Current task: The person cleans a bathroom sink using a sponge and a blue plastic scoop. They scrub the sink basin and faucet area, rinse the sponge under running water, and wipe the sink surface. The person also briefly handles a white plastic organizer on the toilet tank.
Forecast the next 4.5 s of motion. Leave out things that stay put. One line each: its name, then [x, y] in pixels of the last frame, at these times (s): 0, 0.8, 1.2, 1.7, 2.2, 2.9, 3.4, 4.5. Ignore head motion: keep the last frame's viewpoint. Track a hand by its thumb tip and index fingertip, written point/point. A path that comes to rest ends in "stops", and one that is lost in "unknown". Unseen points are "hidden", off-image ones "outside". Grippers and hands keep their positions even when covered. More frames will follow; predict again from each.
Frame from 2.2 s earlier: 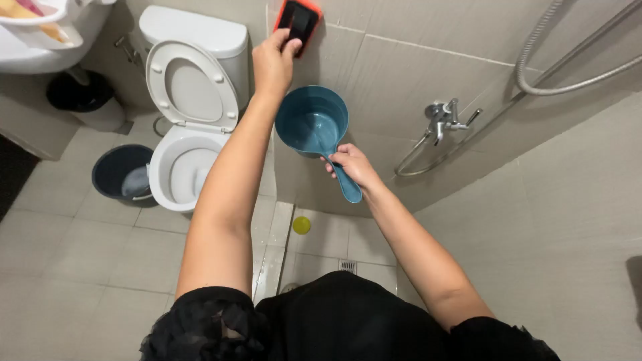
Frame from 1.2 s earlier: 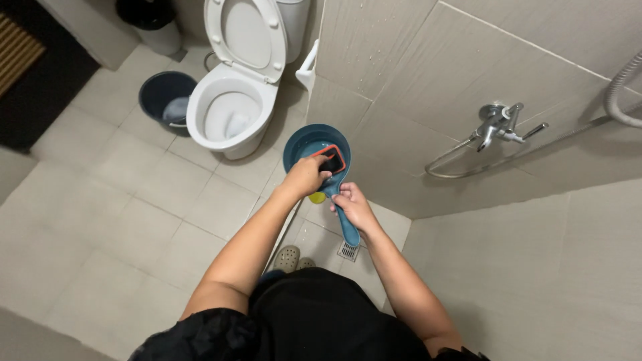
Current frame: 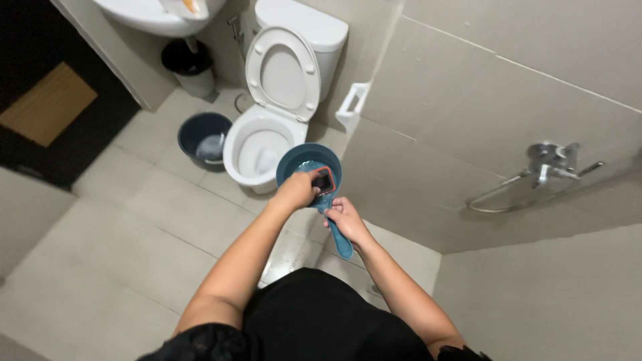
orange and black scrub sponge: [322, 182] [267, 153] [274, 147] [297, 137] [300, 120] [166, 58] [128, 33] outside
blue plastic scoop: [310, 175] [252, 143] [259, 136] [288, 127] [291, 109] [151, 43] [108, 13] outside
left hand: [320, 190]/[320, 178] [257, 156]/[263, 145] [263, 150]/[270, 139] [294, 142]/[300, 132] [296, 120]/[301, 112] [155, 52]/[163, 48] [109, 24]/[114, 24] outside
right hand: [325, 211]/[328, 204] [260, 178]/[266, 175] [265, 172]/[271, 168] [296, 160]/[304, 158] [301, 140]/[306, 137] [165, 72]/[174, 70] [123, 41]/[130, 38] outside

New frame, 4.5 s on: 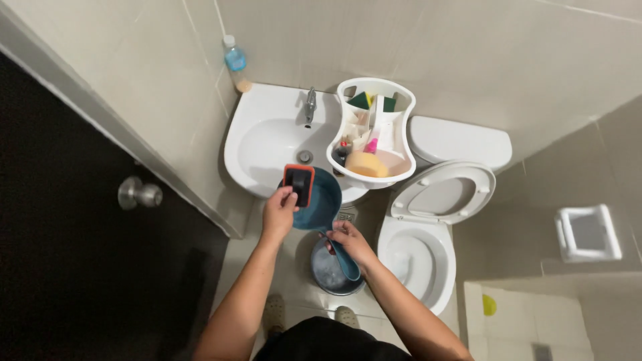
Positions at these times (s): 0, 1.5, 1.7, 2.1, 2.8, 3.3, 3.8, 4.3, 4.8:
orange and black scrub sponge: [298, 186] [293, 186] [282, 158] [291, 139] [290, 111] stops
blue plastic scoop: [314, 202] [308, 217] [302, 202] [304, 162] [306, 146] [321, 162] [323, 173] [314, 170] [308, 178]
left hand: [295, 194]/[293, 189] [290, 194]/[287, 185] [282, 166]/[279, 159] [290, 139]/[285, 129] [292, 110]/[288, 102] [319, 177]/[315, 185] [331, 191]/[333, 197] [328, 189]/[324, 197] [327, 199]/[321, 208]
right hand: [326, 232]/[330, 225] [319, 247]/[322, 238] [317, 233]/[317, 226] [313, 192]/[314, 191] [308, 169]/[312, 173] [316, 175]/[321, 184] [328, 189]/[329, 188] [335, 197]/[336, 200] [342, 224]/[343, 220]

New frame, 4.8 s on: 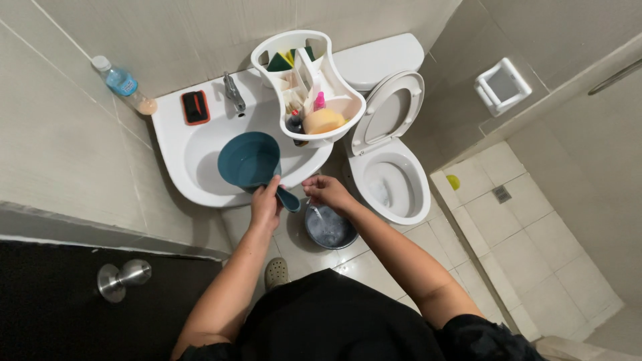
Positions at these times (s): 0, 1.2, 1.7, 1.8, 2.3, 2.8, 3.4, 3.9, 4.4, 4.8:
blue plastic scoop: [251, 162] [265, 144] [274, 143] [271, 146] [239, 144] stops
white plastic organizer caddy: [308, 85] [308, 85] [308, 85] [308, 85] [308, 73] [301, 84] [318, 78] [324, 87] [329, 78] [369, 49]
left hand: [279, 173]/[277, 184] [291, 152]/[284, 162] [304, 153]/[292, 167] [296, 159]/[289, 176] [279, 99]/[274, 98] [273, 89]/[270, 92] [296, 93]/[292, 98] [313, 109]/[304, 114] [321, 96]/[318, 104] [362, 72]/[359, 82]
right hand: [304, 189]/[304, 185] [307, 158]/[304, 158] [319, 143]/[316, 144] [316, 142]/[313, 145] [291, 129]/[289, 135] [287, 131]/[284, 140] [325, 129]/[323, 143] [331, 121]/[324, 128] [344, 102]/[341, 110] [390, 65]/[387, 71]

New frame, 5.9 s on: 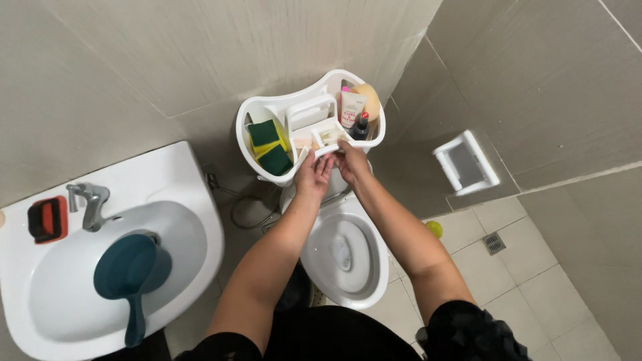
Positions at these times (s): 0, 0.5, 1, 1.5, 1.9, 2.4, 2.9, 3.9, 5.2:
orange and black scrub sponge: [47, 220] [47, 220] [47, 220] [47, 220] [47, 220] [47, 220] [47, 220] [47, 220] [78, 261]
blue plastic scoop: [127, 270] [127, 270] [127, 270] [127, 270] [127, 270] [127, 270] [127, 270] [114, 321] [69, 342]
white plastic organizer caddy: [311, 123] [312, 125] [311, 149] stops
left hand: [313, 148]/[316, 156] [314, 153]/[321, 163] [304, 185]/[305, 187] [293, 227]/[294, 217] [223, 285]/[227, 266] [151, 330]/[152, 311] [103, 359]/[102, 343] [97, 315]/[87, 303] [63, 277]/[57, 259]
right hand: [338, 136]/[342, 140] [341, 141]/[339, 152] [317, 197]/[317, 196] [294, 229]/[298, 224] [238, 280]/[246, 270] [192, 328]/[200, 317] [156, 349]/[165, 335] [143, 324]/[166, 301] [147, 321]/[152, 306]

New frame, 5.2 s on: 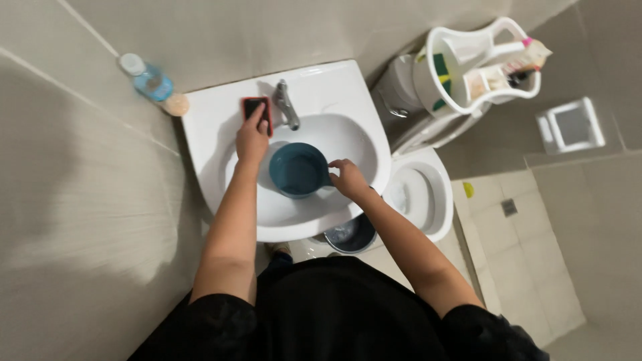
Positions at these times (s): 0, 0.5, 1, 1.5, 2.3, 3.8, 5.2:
orange and black scrub sponge: [257, 115] [240, 115] [270, 143] [288, 156] [263, 159] [191, 143] [223, 114]
blue plastic scoop: [299, 169] [299, 167] [299, 147] stops
plastic bottle with blue label: [154, 84] [154, 84] [154, 84] [154, 84] [154, 84] [133, 76] [256, 88]
chrome faucet lever: [281, 91] [281, 91] [276, 90] [269, 96] [293, 81] stops
left hand: [265, 122]/[263, 104] [245, 121]/[229, 107] [273, 142]/[262, 140] [277, 146]/[271, 148] [257, 145]/[254, 148] [185, 138]/[168, 138] [223, 104]/[214, 103]
right hand: [331, 174]/[330, 165] [330, 167]/[327, 158] [275, 102]/[282, 90] [273, 108]/[277, 98] [271, 136]/[268, 127] [146, 97]/[152, 66] [293, 136]/[289, 138]

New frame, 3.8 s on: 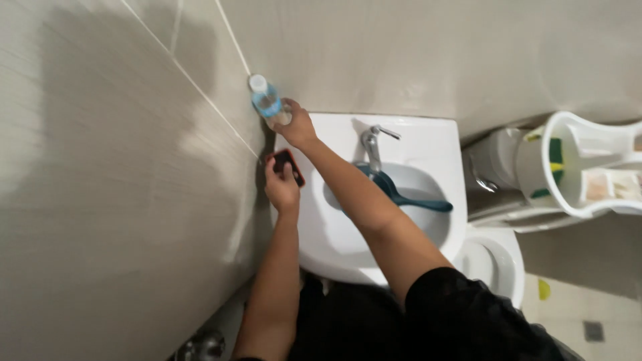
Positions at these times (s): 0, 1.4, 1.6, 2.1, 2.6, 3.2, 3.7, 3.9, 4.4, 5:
orange and black scrub sponge: [288, 167] [325, 151] [327, 168] [386, 197] [388, 202] [403, 182] [409, 178] [419, 170] [424, 152] [457, 143]
plastic bottle with blue label: [269, 103] [362, 140] stops
left hand: [287, 165]/[273, 160] [329, 145]/[320, 140] [331, 164]/[322, 161] [387, 195]/[382, 192] [387, 197]/[382, 196] [405, 190]/[397, 185] [415, 189]/[406, 179] [425, 180]/[412, 168] [423, 156]/[427, 159] [456, 146]/[454, 149]
right hand: [271, 123]/[285, 98] [380, 192]/[376, 192] [389, 182]/[386, 178] [397, 196]/[391, 190] [392, 204]/[388, 199] [418, 155]/[409, 145] [422, 151]/[430, 132] [444, 158]/[456, 143] [440, 161]/[437, 136] [483, 174]/[491, 150]

